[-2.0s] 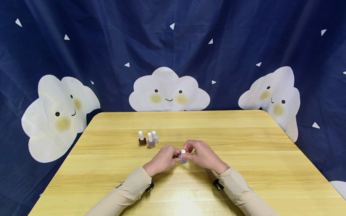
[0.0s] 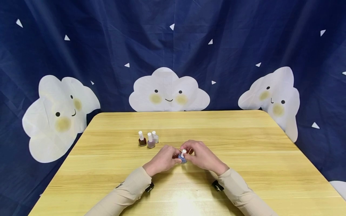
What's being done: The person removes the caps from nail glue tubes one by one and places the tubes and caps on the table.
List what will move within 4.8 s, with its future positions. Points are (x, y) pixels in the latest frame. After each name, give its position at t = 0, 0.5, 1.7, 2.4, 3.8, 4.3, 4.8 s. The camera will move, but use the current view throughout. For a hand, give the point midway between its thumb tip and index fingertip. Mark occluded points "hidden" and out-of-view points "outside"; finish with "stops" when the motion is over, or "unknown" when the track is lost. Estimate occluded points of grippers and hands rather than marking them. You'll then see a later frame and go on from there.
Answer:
blue nail polish bottle: (183, 160) (183, 159) (183, 158) (183, 158) (190, 139) (192, 133) (193, 134)
white cap with blue brush: (184, 153) (186, 150) (192, 154) (195, 147) (200, 136) (199, 133) (199, 133)
left hand: (181, 161) (181, 161) (181, 161) (181, 159) (188, 139) (190, 134) (190, 134)
right hand: (181, 154) (185, 152) (192, 156) (194, 148) (199, 135) stops

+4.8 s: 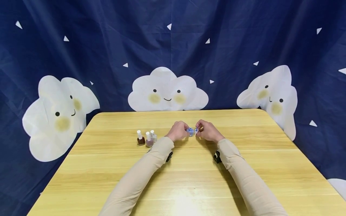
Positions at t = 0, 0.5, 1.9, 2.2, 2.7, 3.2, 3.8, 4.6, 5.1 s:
purple nail polish bottle: (149, 143) (149, 143) (149, 143) (149, 143) (150, 143) (157, 147) (179, 159) stops
white cap with purple brush: (148, 136) (148, 136) (148, 136) (148, 136) (148, 135) (155, 139) (178, 152) stops
left hand: (188, 133) (188, 133) (144, 134) (144, 134) (147, 136) (155, 141) (179, 154) (178, 158) (178, 160)
right hand: (196, 132) (196, 133) (186, 143) (181, 148) (180, 150) (180, 150) (177, 149) (177, 151) (177, 154)

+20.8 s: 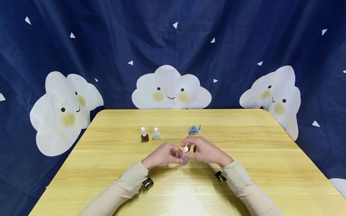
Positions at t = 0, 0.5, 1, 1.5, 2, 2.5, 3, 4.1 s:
purple nail polish bottle: (184, 161) (185, 160) (184, 159) (184, 159) (184, 158) (184, 157) (185, 146) (193, 134)
white cap with purple brush: (186, 151) (188, 151) (192, 150) (195, 151) (196, 152) (196, 148) (199, 136) (204, 133)
left hand: (182, 162) (183, 162) (182, 161) (182, 161) (182, 161) (182, 160) (183, 148) (191, 136)
right hand: (181, 153) (186, 154) (193, 152) (195, 153) (195, 155) (195, 150) (197, 138) (204, 135)

